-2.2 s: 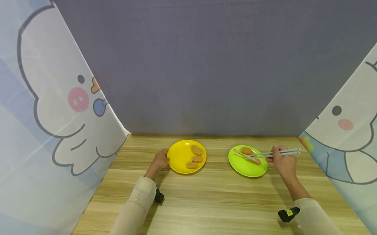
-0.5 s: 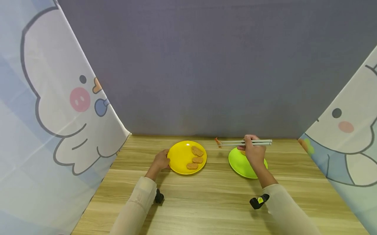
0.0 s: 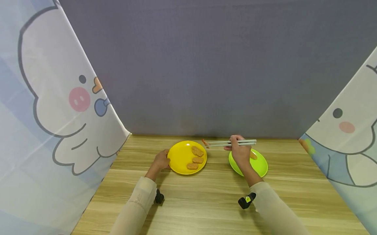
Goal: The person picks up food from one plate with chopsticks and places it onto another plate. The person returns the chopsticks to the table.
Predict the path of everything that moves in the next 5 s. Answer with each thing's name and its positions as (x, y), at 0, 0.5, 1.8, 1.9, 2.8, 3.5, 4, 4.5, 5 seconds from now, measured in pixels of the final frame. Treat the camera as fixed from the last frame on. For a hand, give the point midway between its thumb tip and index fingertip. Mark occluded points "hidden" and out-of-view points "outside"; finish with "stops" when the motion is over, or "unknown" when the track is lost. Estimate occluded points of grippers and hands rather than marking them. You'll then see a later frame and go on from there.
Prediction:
pair of pale chopsticks: (232, 144) (217, 146) (204, 156) (203, 157) (210, 154) (228, 148) (247, 148) (263, 150) (270, 152)
long pink-and-white crab leg: (205, 143) (193, 148) (184, 163) (184, 164) (186, 161) stops
right hand: (232, 140) (217, 143) (200, 155) (200, 156) (206, 151) (229, 145) (250, 144) (265, 146) (274, 147)

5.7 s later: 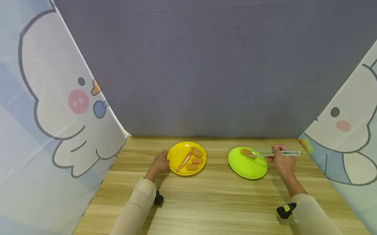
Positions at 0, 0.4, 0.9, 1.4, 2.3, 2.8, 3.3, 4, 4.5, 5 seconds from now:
breaded fried chicken piece: (248, 153) (248, 153) (248, 153) (245, 151) (244, 152) (244, 153) (243, 152) (244, 152) (244, 149) (238, 147)

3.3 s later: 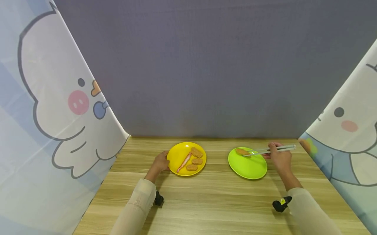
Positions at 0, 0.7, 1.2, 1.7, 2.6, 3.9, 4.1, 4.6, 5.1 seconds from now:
pair of pale chopsticks: (269, 151) (273, 152) (276, 151) (269, 149) (241, 146) (206, 148) (204, 150) (203, 152) (207, 152)
breaded fried chicken piece: (243, 152) (244, 152) (244, 150) (237, 147) (214, 147) (184, 151) (182, 152) (181, 154) (180, 155)
right hand: (273, 146) (280, 147) (280, 147) (274, 145) (246, 142) (208, 144) (205, 146) stops

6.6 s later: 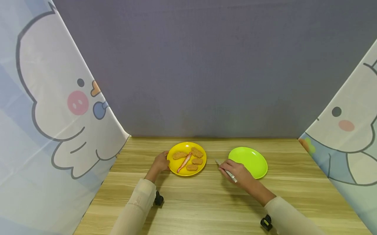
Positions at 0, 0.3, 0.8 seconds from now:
pair of pale chopsticks: (227, 172) (223, 179) (222, 188)
right hand: (220, 173) (218, 183) (221, 194)

